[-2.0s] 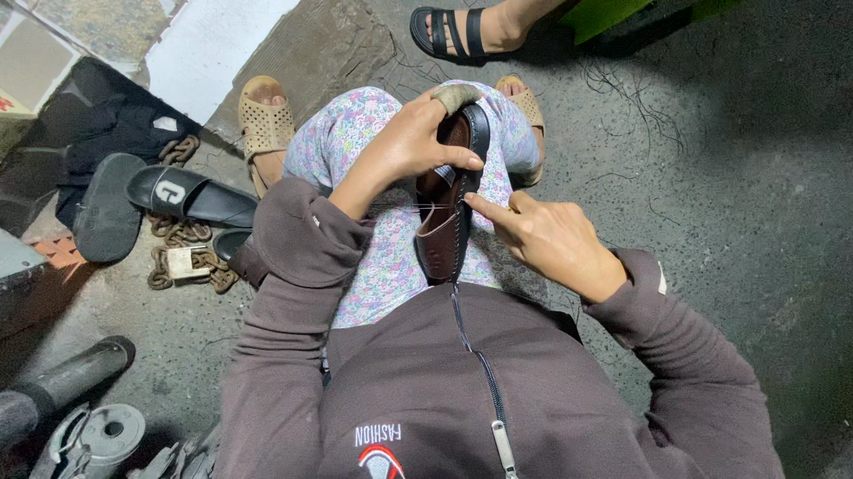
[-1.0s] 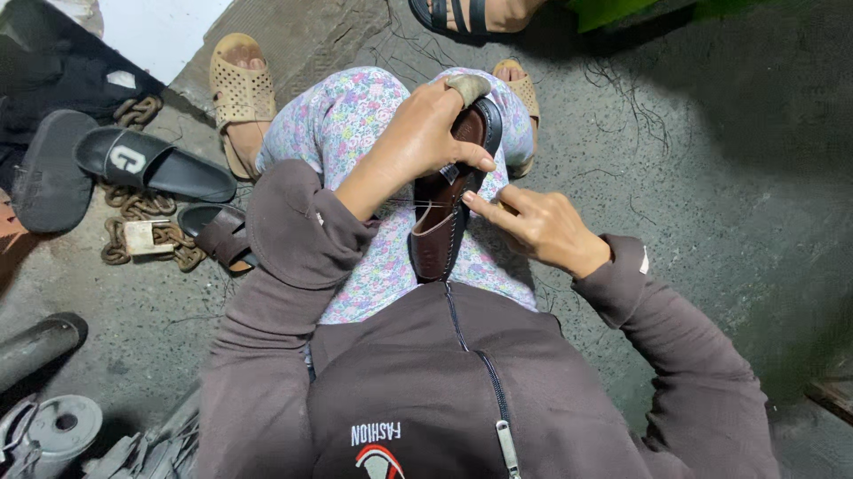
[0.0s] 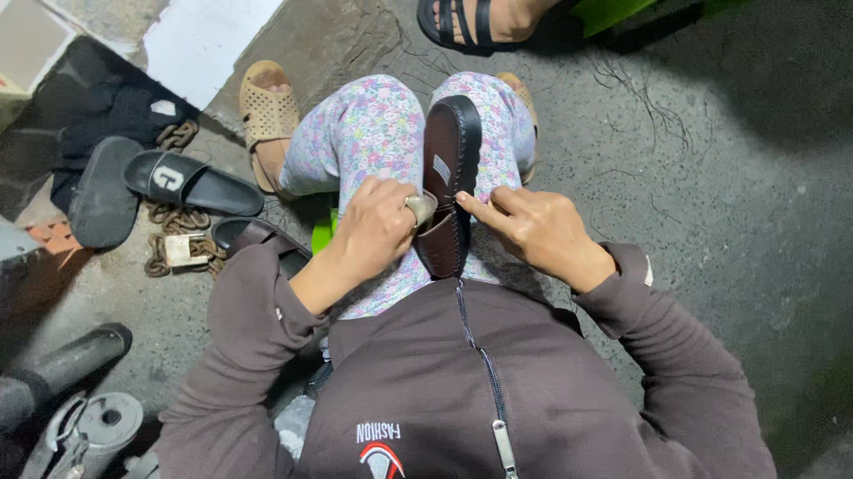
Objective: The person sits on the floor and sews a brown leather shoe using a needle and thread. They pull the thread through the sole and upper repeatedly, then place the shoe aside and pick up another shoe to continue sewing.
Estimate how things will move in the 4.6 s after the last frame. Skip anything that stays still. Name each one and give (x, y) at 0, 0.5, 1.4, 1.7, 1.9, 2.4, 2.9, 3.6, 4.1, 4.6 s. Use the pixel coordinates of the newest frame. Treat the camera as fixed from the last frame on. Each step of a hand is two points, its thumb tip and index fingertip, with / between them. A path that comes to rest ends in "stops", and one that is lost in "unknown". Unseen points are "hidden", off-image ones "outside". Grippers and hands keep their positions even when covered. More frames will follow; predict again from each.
wooden-handled stitching awl: (490, 205) (494, 206) (493, 205) (491, 205) (493, 205) (510, 212) (532, 229) (483, 250) (474, 228) (484, 222)
black sewing thread: hidden hidden hidden hidden hidden (438, 201) (483, 212) (455, 224) (435, 223) (617, 211)
left hand: (419, 215)/(407, 221) (415, 226)/(408, 230) (445, 228)/(451, 225) (431, 215)/(435, 190) (426, 216)/(429, 181) (439, 208)/(444, 167) (438, 213)/(431, 207) (452, 220)/(439, 227) (433, 208)/(436, 216) (421, 203)/(435, 188)
right hand: (498, 211)/(463, 198) (499, 210)/(464, 198) (496, 211)/(463, 200) (494, 208)/(463, 199) (493, 209)/(464, 199) (510, 226)/(472, 197) (518, 242)/(507, 213) (460, 249)/(463, 249) (474, 231)/(470, 226) unknown

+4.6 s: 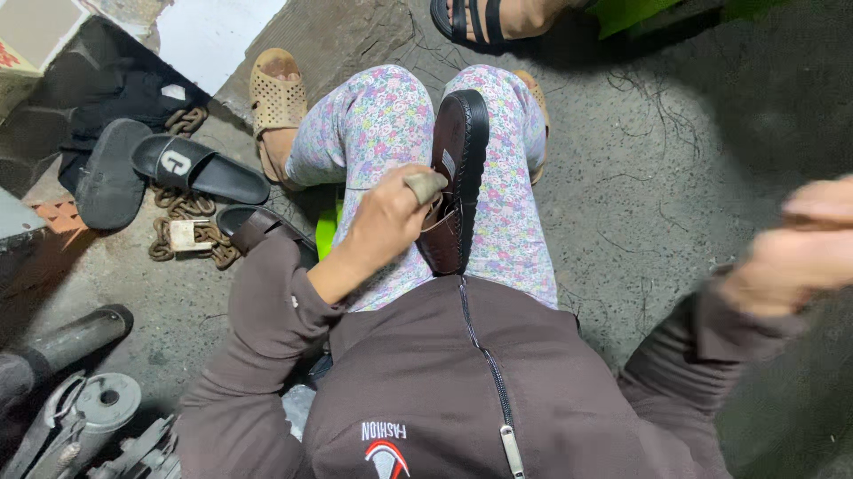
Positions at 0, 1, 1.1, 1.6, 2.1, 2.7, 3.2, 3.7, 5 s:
wooden-handled stitching awl: (491, 218) (510, 207) (511, 206) (514, 213) (506, 213) (511, 207) (517, 204) (508, 201) (543, 209)
black sewing thread: (626, 213) (466, 194) (469, 192) (467, 205) (438, 194) hidden hidden hidden (483, 196)
left hand: (428, 196)/(443, 182) (425, 93)/(427, 103) (461, 56)/(457, 55) (440, 130)/(449, 130) (256, 82)/(213, 75) (478, 155)/(482, 85) (497, 151)/(481, 84) (486, 148)/(472, 82) (459, 197)/(461, 165)

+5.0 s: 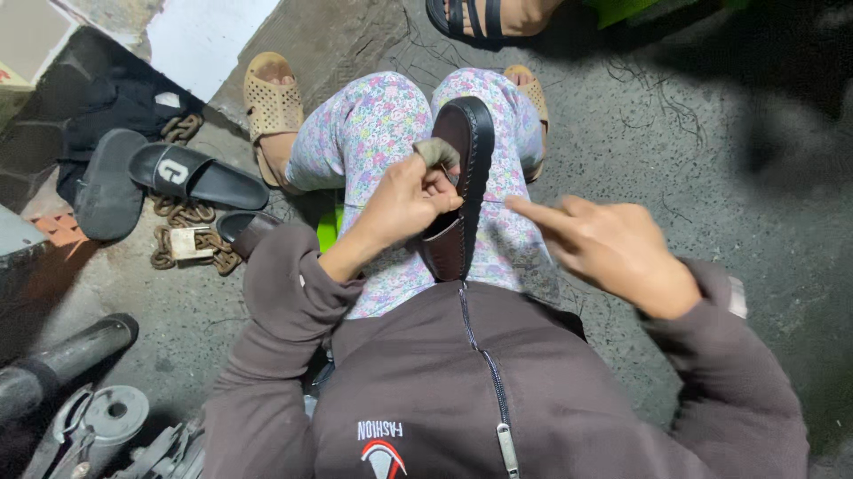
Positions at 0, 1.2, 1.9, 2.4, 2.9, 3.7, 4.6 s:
wooden-handled stitching awl: (544, 212) (519, 236) (492, 224) (547, 219) (569, 195) (501, 201) (524, 220)
black sewing thread: (482, 200) (468, 218) (455, 215) (491, 201) (501, 206) (465, 191) (475, 234)
left hand: (458, 200)/(459, 168) (458, 190)/(450, 217) (444, 206)/(444, 211) (435, 202)/(433, 211) (430, 198)/(441, 189) (420, 169)/(414, 173) (439, 237)/(453, 241)
right hand: (546, 227)/(507, 195) (488, 232)/(489, 216) (481, 230)/(482, 216) (528, 217)/(521, 208) (555, 191)/(555, 172) (472, 207)/(475, 203) (487, 228)/(489, 224)

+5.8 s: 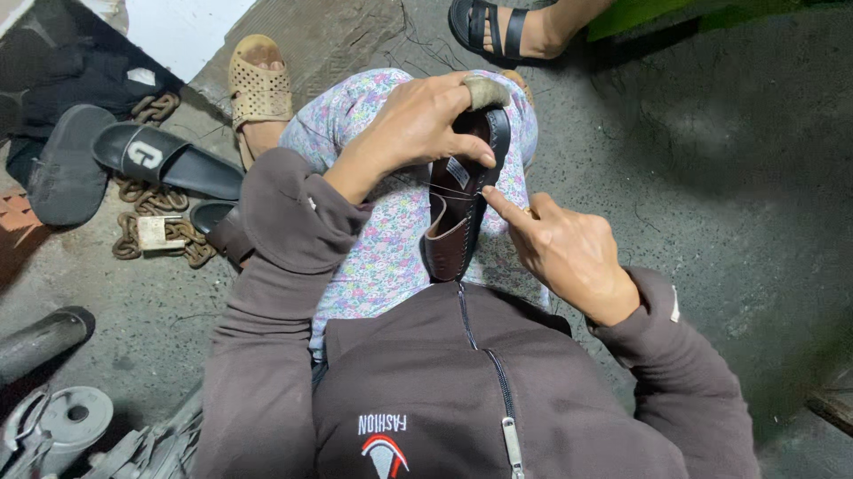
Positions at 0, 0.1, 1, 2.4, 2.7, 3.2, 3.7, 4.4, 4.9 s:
wooden-handled stitching awl: (525, 212) (527, 211) (509, 203) (508, 213) (530, 214) (522, 235) (487, 240) (490, 223) (817, 223)
black sewing thread: hidden hidden hidden hidden hidden (470, 222) (464, 221) (455, 218) (660, 175)
left hand: (494, 165)/(485, 106) (500, 163)/(462, 115) (483, 166)/(471, 120) (436, 210)/(433, 185) (454, 202)/(448, 178) (445, 219)/(440, 201) (464, 212)/(447, 222) (445, 202)/(441, 213) (437, 187)/(441, 181)
right hand: (513, 222)/(489, 191) (522, 224)/(493, 192) (509, 208)/(478, 190) (502, 214)/(479, 195) (517, 229)/(494, 197) (490, 248)/(502, 223) (459, 247)/(471, 240) (489, 231)/(486, 221) outside

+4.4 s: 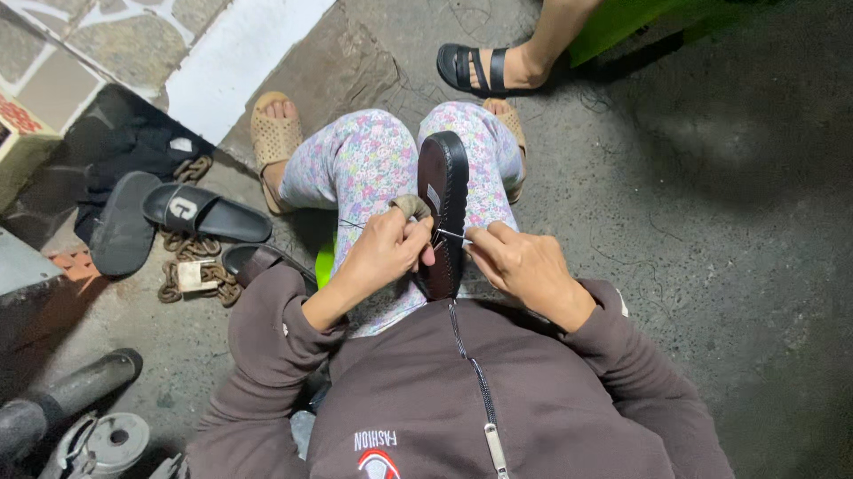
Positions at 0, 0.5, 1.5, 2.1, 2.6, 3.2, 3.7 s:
wooden-handled stitching awl: (472, 241) (788, 208) (500, 218) (485, 229) (476, 231) (506, 229) (512, 214)
black sewing thread: (440, 239) (615, 179) (454, 209) (452, 212) (443, 214) (458, 218) (452, 207)
left hand: (429, 225)/(429, 236) (415, 211)/(419, 206) (445, 105)/(441, 98) (447, 56)/(448, 65) (458, 63)/(467, 71) (441, 54)/(450, 62) (427, 44)/(437, 52)
right hand: (471, 248)/(468, 239) outside/(849, 161) (467, 225)/(468, 224) (464, 232)/(472, 213) (468, 234)/(475, 237) (475, 233)/(480, 228) (481, 229)/(471, 225)

